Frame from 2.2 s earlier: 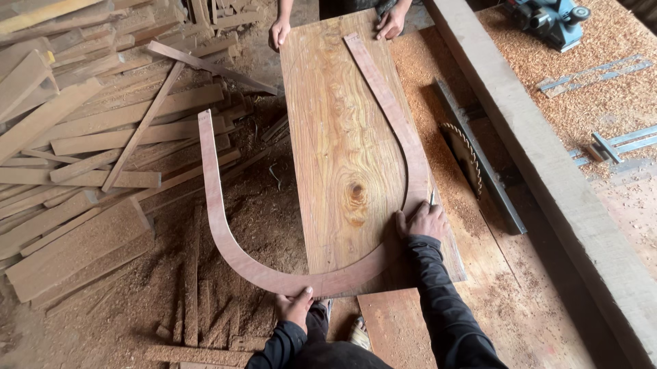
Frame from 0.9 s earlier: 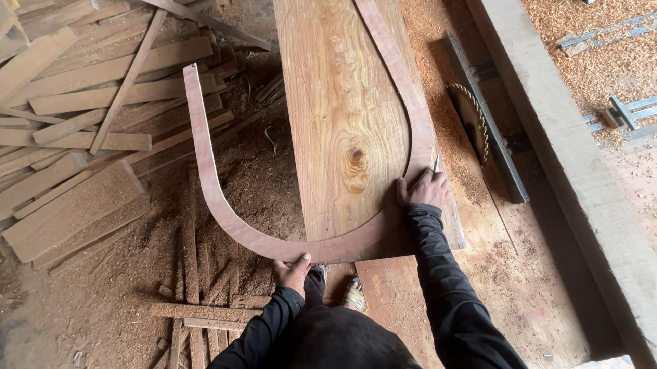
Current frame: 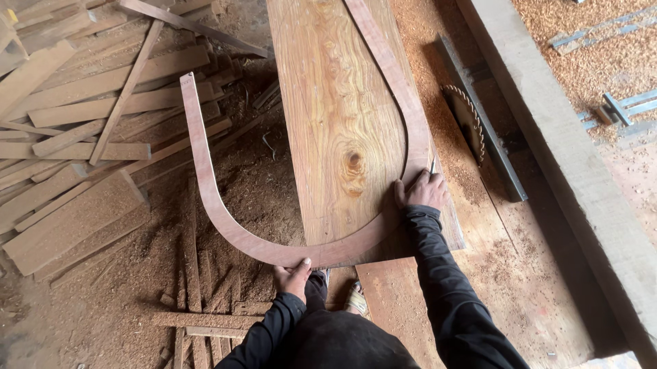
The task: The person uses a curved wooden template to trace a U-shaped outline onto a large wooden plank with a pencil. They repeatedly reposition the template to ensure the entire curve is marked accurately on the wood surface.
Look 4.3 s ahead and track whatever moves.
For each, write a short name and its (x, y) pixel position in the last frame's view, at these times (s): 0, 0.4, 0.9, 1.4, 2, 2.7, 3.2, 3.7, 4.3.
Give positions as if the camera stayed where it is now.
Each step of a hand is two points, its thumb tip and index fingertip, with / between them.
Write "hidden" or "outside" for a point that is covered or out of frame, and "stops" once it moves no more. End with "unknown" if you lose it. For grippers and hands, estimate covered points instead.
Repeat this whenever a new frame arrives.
U-shaped wooden template: (328, 255) (327, 263) (335, 228) (352, 200) (357, 195) (356, 192) (359, 195) (355, 190) (345, 235)
blue pencil: (432, 167) (432, 176) (435, 132) (460, 94) (463, 90) (461, 86) (463, 90) (465, 85) (442, 140)
left hand: (307, 261)/(293, 260) (306, 264)/(289, 257) (315, 231)/(304, 226) (334, 231)/(331, 236) (339, 205)/(340, 188) (365, 202)/(340, 185) (390, 237)/(371, 194) (343, 222)/(327, 186) (340, 285)/(350, 273)
right hand: (398, 183)/(429, 172) (398, 186)/(427, 175) (402, 146)/(430, 127) (420, 119)/(456, 101) (424, 115)/(457, 99) (423, 114)/(456, 96) (424, 112)/(458, 95) (426, 111)/(459, 95) (407, 160)/(437, 147)

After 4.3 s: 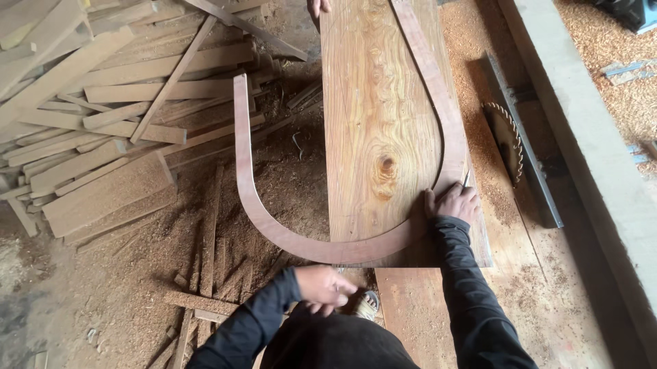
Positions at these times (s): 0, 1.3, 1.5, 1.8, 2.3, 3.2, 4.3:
U-shaped wooden template: (349, 252) (344, 245) (344, 244) (360, 225) (371, 225) (333, 254) (352, 231)
blue pencil: (466, 179) (463, 169) (467, 169) (489, 147) (493, 146) (453, 174) (481, 147)
left hand: (339, 301)/(350, 291) (346, 289)/(345, 273) (335, 280)/(335, 268) (348, 247)/(344, 228) (338, 209)/(342, 198) (250, 236)/(265, 229) (293, 213)/(272, 210)
right hand: (427, 191)/(460, 185) (424, 182)/(458, 174) (426, 182)/(459, 175) (448, 158)/(486, 149) (449, 162)/(487, 152) (413, 188)/(448, 180) (438, 162)/(476, 150)

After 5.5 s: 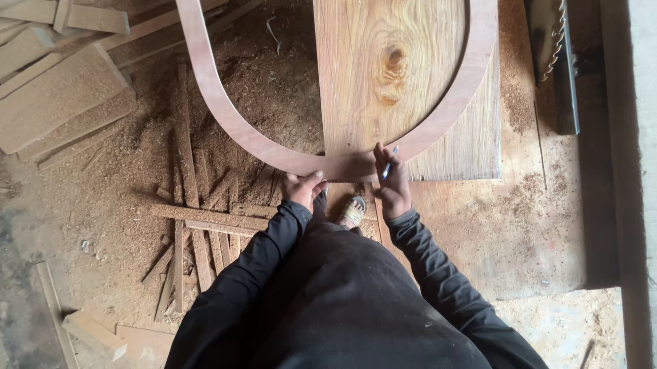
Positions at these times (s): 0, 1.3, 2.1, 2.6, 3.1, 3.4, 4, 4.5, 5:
U-shaped wooden template: (351, 168) (339, 179) (328, 188) (322, 188) (322, 194) (313, 193) (317, 196) (315, 197) (305, 209)
blue pencil: (390, 163) (327, 164) (369, 238) (363, 233) (366, 225) (471, 246) (547, 39) (452, 168) (441, 164)
left hand: (319, 173)/(315, 168) (312, 188)/(305, 182) (301, 189)/(295, 185) (296, 190)/(287, 183) (295, 194)/(286, 186) (291, 193)/(283, 185) (291, 201)/(286, 194) (286, 203)/(280, 193) (281, 209)/(276, 203)
right hand: (380, 196)/(384, 151) (327, 208)/(323, 169) (357, 254)/(358, 250) (354, 251)/(355, 247) (358, 241)/(358, 236) (464, 243)/(460, 217) (561, 37)/(533, 20) (427, 177)/(446, 161) (406, 178)/(432, 160)

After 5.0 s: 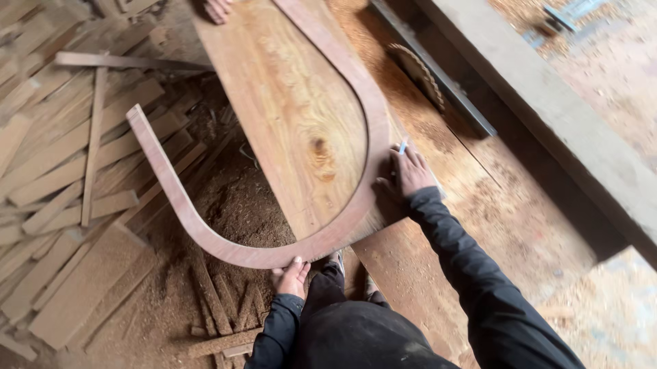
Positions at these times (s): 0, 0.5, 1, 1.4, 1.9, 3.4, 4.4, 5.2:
U-shaped wooden template: (318, 246) (321, 256) (332, 256) (330, 252) (307, 246) (311, 205) (311, 197) (314, 149)
blue pencil: (401, 149) (396, 151) (407, 155) (408, 154) (404, 148) (386, 103) (386, 90) (396, 36)
left hand: (297, 258)/(292, 253) (306, 266)/(302, 265) (313, 268)/(309, 266) (311, 264)/(306, 263) (281, 260)/(278, 257) (279, 223)/(280, 223) (281, 217)/(278, 215) (287, 165)/(285, 164)
right hand: (378, 178)/(394, 149) (382, 180)/(390, 154) (393, 185)/(400, 160) (394, 184)/(401, 159) (387, 182)/(395, 154) (374, 134)/(381, 107) (372, 123)/(381, 101) (380, 72)/(389, 49)

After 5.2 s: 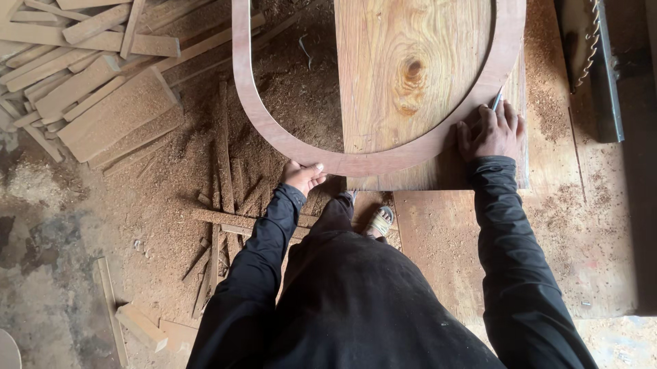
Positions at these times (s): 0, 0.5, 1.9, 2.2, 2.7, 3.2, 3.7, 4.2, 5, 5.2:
U-shaped wooden template: (354, 165) (360, 164) (347, 182) (345, 174) (333, 179) (335, 185) (332, 184) (396, 157) (412, 83) (411, 81)
blue pencil: (497, 100) (503, 100) (471, 131) (470, 126) (463, 129) (470, 138) (475, 118) (539, 45) outside outside
left hand: (318, 165)/(316, 162) (329, 174)/(320, 189) (360, 176)/(412, 162) (371, 196)/(373, 154) (254, 172)/(226, 171) (248, 165)/(228, 169) (262, 163)/(263, 164) (340, 156)/(335, 153) (362, 94)/(357, 89) (377, 97)/(373, 89)
right hand: (461, 126)/(482, 108) (466, 126)/(489, 110) (438, 150)/(460, 134) (438, 150)/(457, 136) (431, 147)/(453, 134) (440, 155)/(461, 140) (450, 142)/(466, 124) (517, 71)/(527, 50) outside outside

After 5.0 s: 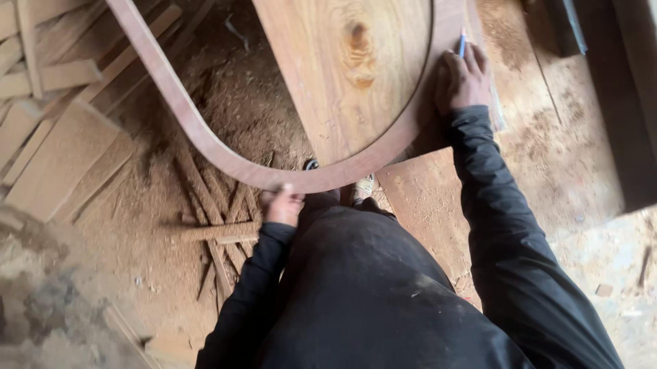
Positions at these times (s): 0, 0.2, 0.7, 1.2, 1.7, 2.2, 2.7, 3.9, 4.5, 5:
U-shaped wooden template: (339, 175) (338, 173) (341, 168) (346, 173) (336, 171) (321, 199) (323, 204) (323, 211) (322, 214) (341, 148)
blue pencil: (462, 45) (462, 50) (467, 63) (463, 71) (458, 78) (439, 106) (448, 67) (457, 78) (444, 80) outside
left hand: (289, 184)/(284, 175) (306, 185)/(302, 175) (302, 179)/(296, 170) (317, 184)/(307, 174) (304, 186)/(295, 177) (294, 209)/(286, 201) (284, 216)/(277, 205) (292, 219)/(287, 209) (290, 220)/(284, 209) (296, 164)/(294, 150)
right hand: (445, 65)/(446, 53) (445, 74)/(448, 59) (441, 87)/(456, 64) (440, 95)/(455, 71) (435, 99)/(448, 76) (418, 130)/(432, 112) (404, 93)/(434, 70) (422, 102)/(442, 84) (415, 100)/(431, 86) (454, 25)/(471, 16)

